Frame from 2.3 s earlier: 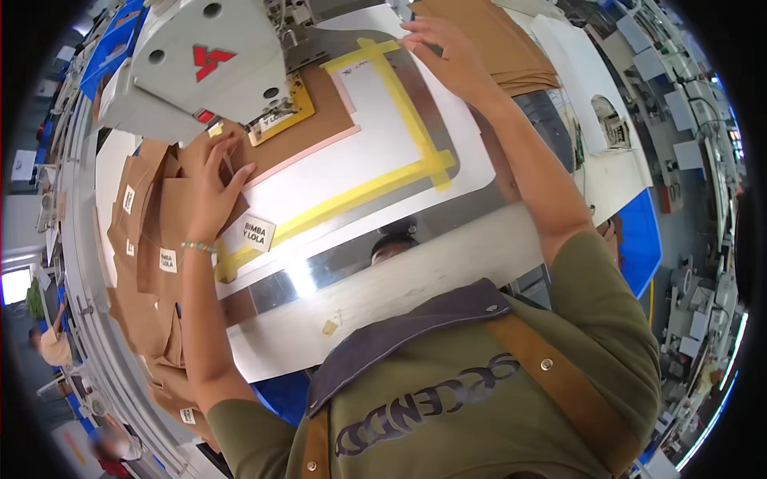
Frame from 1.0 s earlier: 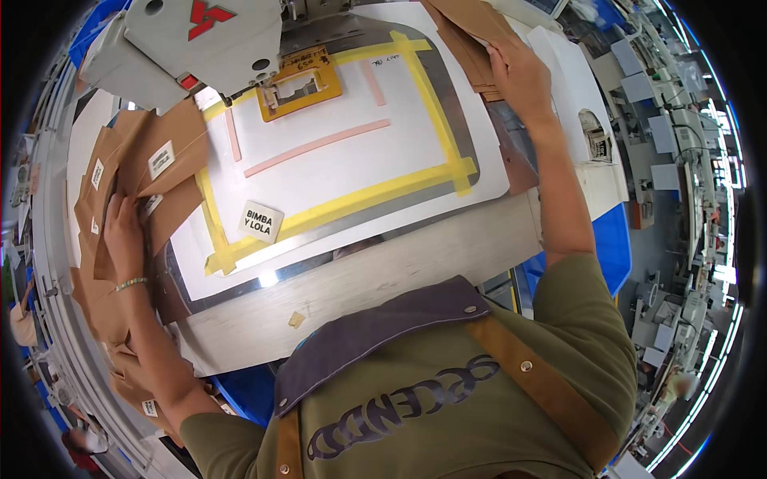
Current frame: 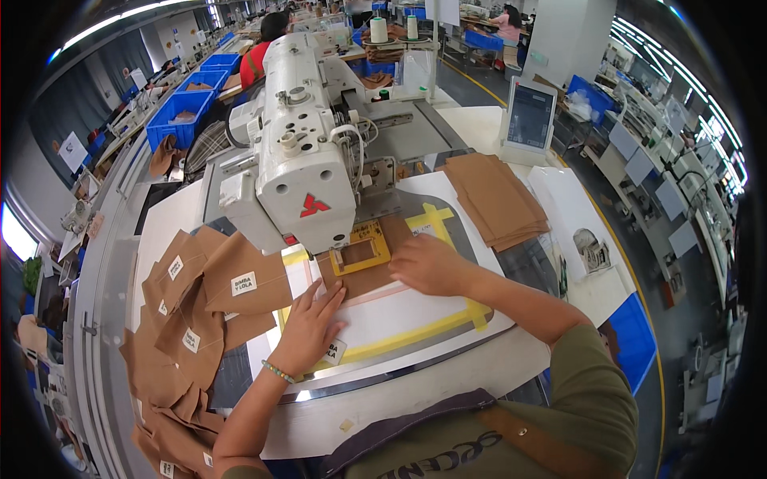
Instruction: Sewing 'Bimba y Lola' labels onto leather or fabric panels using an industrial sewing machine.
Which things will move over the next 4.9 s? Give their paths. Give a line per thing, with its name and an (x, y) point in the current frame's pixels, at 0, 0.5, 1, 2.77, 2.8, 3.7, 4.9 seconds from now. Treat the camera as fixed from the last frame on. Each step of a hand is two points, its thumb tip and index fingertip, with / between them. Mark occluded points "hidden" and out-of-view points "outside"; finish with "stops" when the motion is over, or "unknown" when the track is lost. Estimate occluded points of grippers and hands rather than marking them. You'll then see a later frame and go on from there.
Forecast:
white Bimba y Lola label: (333, 351) (333, 351) (333, 351) (350, 318) (353, 317) (356, 256) (356, 255)
left hand: (341, 326)/(342, 290) (329, 321)/(327, 289) (325, 324)/(325, 294) (343, 310)/(342, 312) (349, 305)/(349, 308) (356, 293)/(352, 260) (331, 297)/(333, 275)
right hand: (399, 283)/(397, 272) (422, 296)/(408, 263) (425, 297)/(411, 265) (394, 329)/(377, 325) (388, 333)/(371, 331) (382, 266)/(377, 254) (372, 268)/(355, 261)

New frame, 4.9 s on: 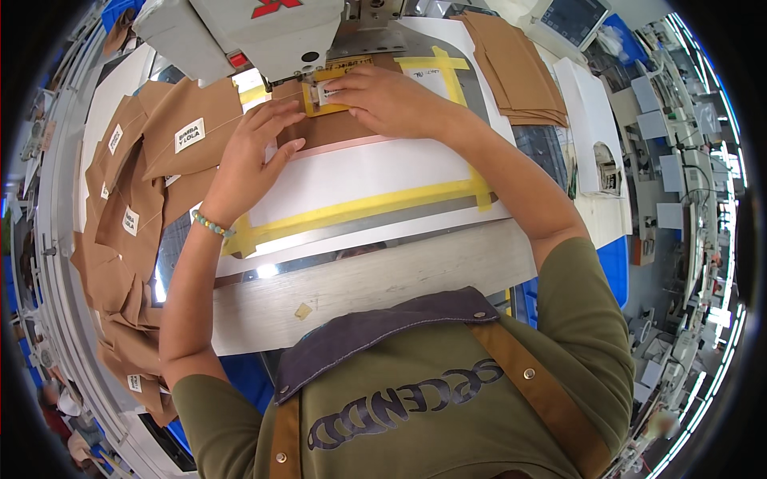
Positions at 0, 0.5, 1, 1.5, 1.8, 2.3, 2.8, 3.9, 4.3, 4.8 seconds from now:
brown fabric panel: (336, 108) (336, 108) (336, 108) (336, 108) (336, 108) (336, 108) (336, 108) (345, 104) (239, 118) (177, 139)
brown fabric panel: hidden hidden hidden hidden hidden hidden hidden hidden (514, 69) (503, 47)
white Bimba y Lola label: (333, 91) (330, 77) (307, 93) (307, 93) (307, 93) (307, 93) hidden (327, 90) (238, 106) (178, 142)
left hand: (293, 144)/(299, 115) (282, 147)/(286, 119) (280, 136)/(284, 105) (299, 128)/(300, 97) (303, 128)/(307, 103) (297, 130)/(308, 102) (297, 113)/(303, 87) (266, 131)/(267, 127) (191, 161)/(191, 158) (135, 184)/(133, 152)
right hand: (352, 111)/(330, 101) (339, 100)/(325, 82) (449, 74)/(442, 61) (464, 59)/(457, 52) (464, 61)/(458, 54) (464, 61)/(459, 55) (464, 63)/(457, 57) (571, 92)/(566, 79) (512, 103)/(517, 97) (526, 69)/(524, 69)

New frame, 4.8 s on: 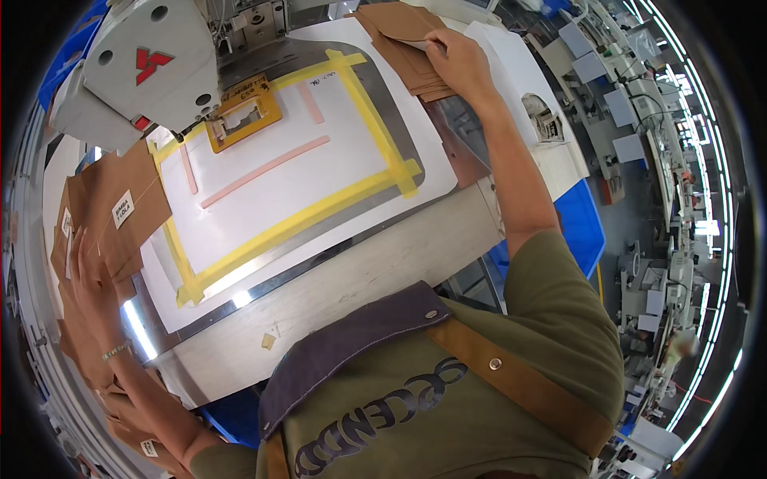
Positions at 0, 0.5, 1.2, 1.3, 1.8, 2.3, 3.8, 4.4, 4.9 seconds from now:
brown fabric panel: (405, 29) (346, 69) (248, 129) (250, 127) (249, 135) stops
left hand: (95, 258)/(85, 228) (203, 225)/(205, 193) (254, 215)/(246, 165) (250, 210)/(241, 164) (222, 228)/(209, 186) (217, 217)/(202, 174) (210, 224)/(207, 191) stops
right hand: (429, 44)/(428, 44) (316, 113)/(319, 111) (323, 108)/(315, 90) (323, 134)/(308, 104) (331, 164)/(313, 126) (332, 156)/(316, 117) (472, 57)/(471, 49) (564, 125)/(562, 122) (564, 132)/(564, 131)

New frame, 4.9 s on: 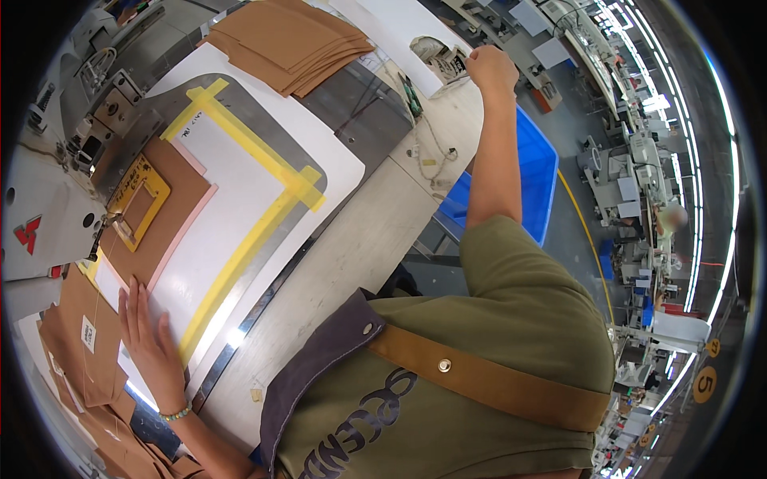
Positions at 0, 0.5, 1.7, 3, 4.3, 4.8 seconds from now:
stack of white labels: hidden hidden hidden (202, 272) (185, 276) (185, 271)
left hand: (157, 314)/(140, 286) (158, 315)/(141, 286) (158, 314)/(142, 286) (187, 268)/(191, 242) (201, 290)/(155, 253) (191, 290)/(144, 256)
right hand: (472, 63)/(472, 62) (444, 65)/(456, 63) (447, 64)/(457, 60) (235, 265)/(215, 275) (212, 275)/(207, 255) (201, 276)/(191, 256)

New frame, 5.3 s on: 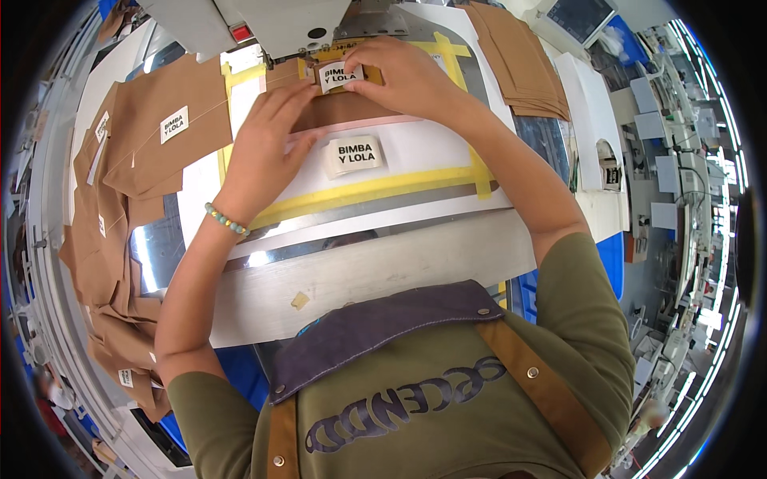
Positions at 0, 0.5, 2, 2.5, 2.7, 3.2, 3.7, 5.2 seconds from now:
white Bimba y Lola label: (340, 75) (334, 60) (304, 73) (338, 50) (372, 52) stops
right hand: (348, 87)/(353, 71) (365, 103)/(359, 79) (351, 93)/(331, 75) (342, 81)/(326, 63) (365, 79)/(351, 57) (462, 34)/(458, 25) (450, 41)/(447, 31) (449, 40)/(442, 32)

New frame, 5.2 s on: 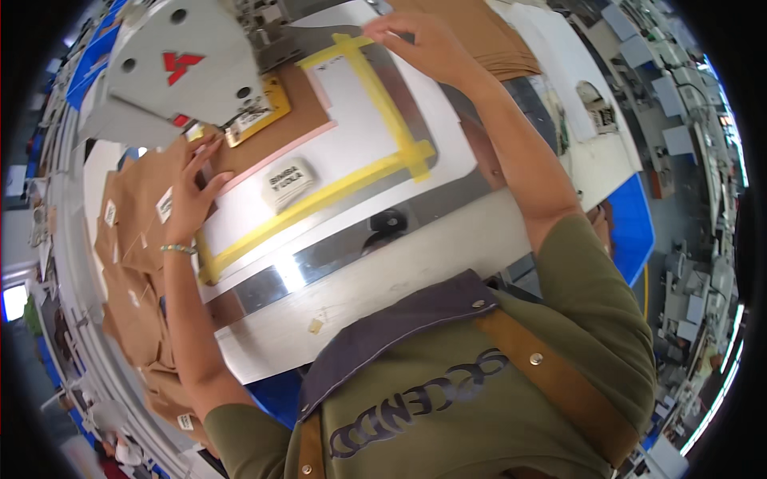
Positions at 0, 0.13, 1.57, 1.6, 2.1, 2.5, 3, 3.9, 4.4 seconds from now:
brown fabric panel: (266, 127) (270, 123) (158, 198) stops
brown fabric panel: hidden hidden (389, 54) (383, 52) (368, 57) (368, 58) (318, 97) (293, 121) (292, 121)
white Bimba y Lola label: (252, 116) (259, 113) (159, 205) stops
left hand: (231, 175)/(222, 140) (220, 169)/(221, 144) (199, 225)/(195, 190) (218, 221)/(217, 185) (259, 220)/(265, 189) (277, 213)/(285, 183) (274, 216)/(281, 180) (269, 207)/(262, 168) (263, 209)/(254, 167)
right hand: (375, 40)/(368, 35) outside (389, 99)/(377, 95) (376, 115)/(364, 114) (361, 118)/(354, 107) (372, 117)/(364, 113) (346, 138)/(334, 138) (379, 147)/(360, 114) (379, 145)/(357, 108)

